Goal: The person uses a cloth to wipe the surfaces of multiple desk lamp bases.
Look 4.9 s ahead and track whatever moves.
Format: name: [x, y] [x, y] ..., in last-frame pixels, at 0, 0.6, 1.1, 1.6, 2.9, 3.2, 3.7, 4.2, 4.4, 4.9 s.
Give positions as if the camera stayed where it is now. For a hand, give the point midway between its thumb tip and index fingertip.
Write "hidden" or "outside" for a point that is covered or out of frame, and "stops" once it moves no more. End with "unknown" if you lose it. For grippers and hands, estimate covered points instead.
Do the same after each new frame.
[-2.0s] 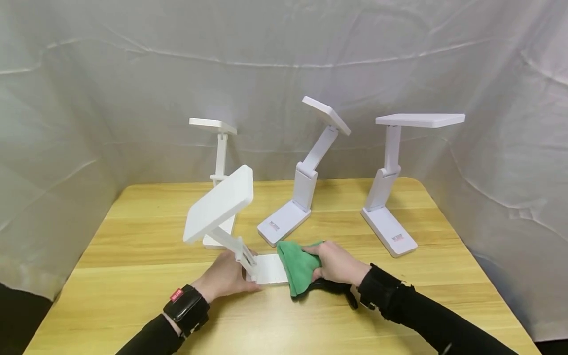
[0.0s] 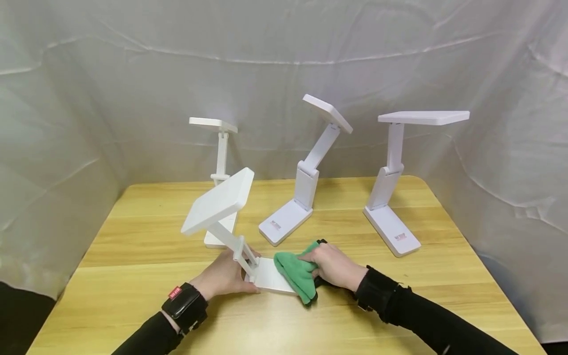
green cloth with black trim: [299, 271] [300, 276] [295, 271] [294, 270] [304, 277] [301, 274] [301, 271] [291, 288] [289, 287] [277, 288]
right hand: [303, 272] [301, 286] [289, 275] [292, 273] [307, 277] [301, 270] [309, 269] [293, 287] [292, 294] [270, 296]

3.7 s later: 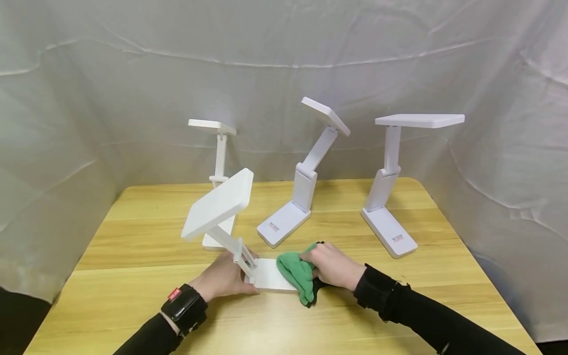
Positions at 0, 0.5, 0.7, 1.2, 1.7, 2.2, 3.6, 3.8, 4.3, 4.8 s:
white folding desk lamp: [237, 247] [239, 242] [239, 242] [239, 240] [240, 241] [239, 241] [240, 240] [239, 241] [201, 248] [142, 220]
green cloth with black trim: [300, 272] [289, 289] [288, 288] [276, 289] [283, 288] [291, 292] [301, 304] [310, 280] [308, 277] [303, 282]
left hand: [259, 276] [259, 277] [258, 276] [257, 273] [257, 275] [256, 275] [254, 271] [251, 271] [217, 277] [160, 249]
right hand: [308, 270] [292, 289] [291, 296] [269, 297] [277, 297] [288, 300] [300, 291] [312, 272] [310, 269] [304, 274]

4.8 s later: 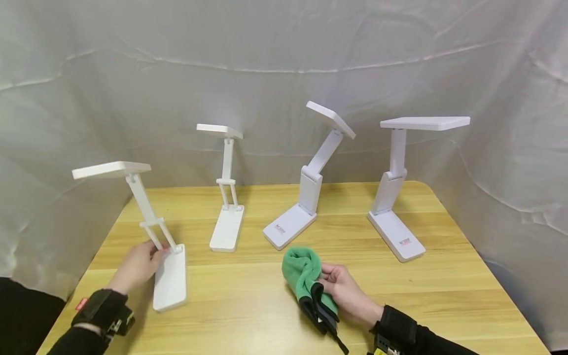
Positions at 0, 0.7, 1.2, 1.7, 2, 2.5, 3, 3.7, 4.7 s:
white folding desk lamp: [152, 221] [147, 188] stops
white folding desk lamp: [225, 181] [225, 181] [225, 181] [225, 181] [226, 185] [231, 218] [250, 233] stops
green cloth with black trim: [308, 284] [305, 283] [305, 282] [307, 279] [308, 279] [309, 272] [275, 283] [281, 289] [274, 285]
left hand: [169, 250] [158, 216] [154, 210] [222, 179] [232, 185] [242, 218] [262, 236] stops
right hand: [309, 276] [306, 274] [307, 273] [309, 271] [310, 271] [312, 264] [271, 284] [276, 297] [266, 299]

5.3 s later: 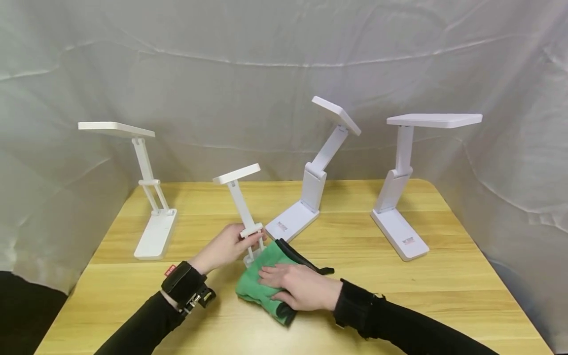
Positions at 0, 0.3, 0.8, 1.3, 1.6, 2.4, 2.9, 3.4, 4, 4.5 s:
green cloth with black trim: [272, 280] [279, 286] [270, 281] [269, 274] [281, 295] [282, 288] [263, 285] [270, 282] [275, 284] [278, 294]
left hand: [264, 237] [263, 224] [260, 222] [261, 222] [260, 221] [261, 226] [262, 240] stops
right hand: [266, 289] [275, 298] [263, 292] [264, 282] [273, 302] [276, 298] [254, 292] [262, 286] [272, 287] [274, 298]

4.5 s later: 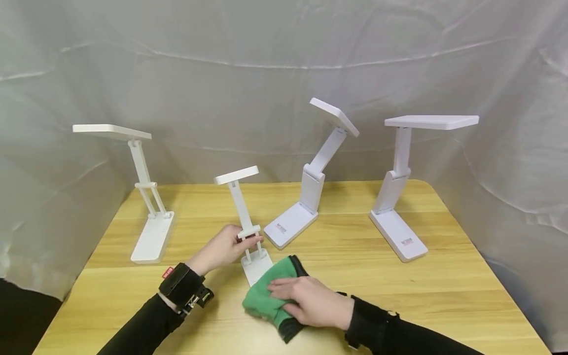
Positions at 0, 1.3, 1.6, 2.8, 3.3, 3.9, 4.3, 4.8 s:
white folding desk lamp: [248, 231] [248, 230] [249, 231] [248, 232] [248, 236] [241, 243] [243, 243] [251, 245]
green cloth with black trim: [278, 297] [278, 294] [265, 284] [269, 282] [299, 290] [289, 289] [301, 289] [298, 281]
left hand: [260, 244] [262, 242] [261, 243] [262, 244] [257, 248] [259, 258] [258, 263] [267, 267]
right hand: [273, 301] [277, 300] [260, 291] [264, 285] [290, 294] [273, 287] [288, 280] [283, 275]

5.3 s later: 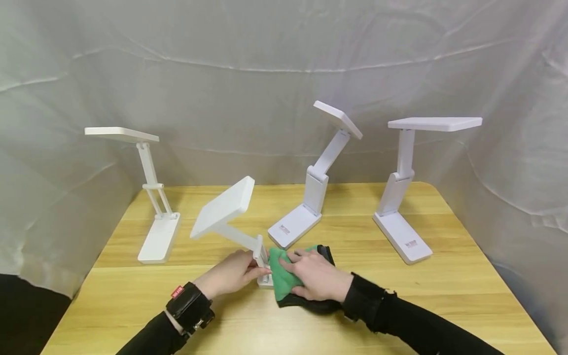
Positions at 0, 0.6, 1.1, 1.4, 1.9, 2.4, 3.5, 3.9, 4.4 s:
green cloth with black trim: [299, 277] [299, 278] [292, 281] [292, 280] [303, 281] [304, 280] [301, 281] [314, 282] [318, 283]
right hand: [284, 275] [282, 275] [279, 273] [277, 276] [295, 282] [296, 285] [287, 282] [301, 285] [305, 289]

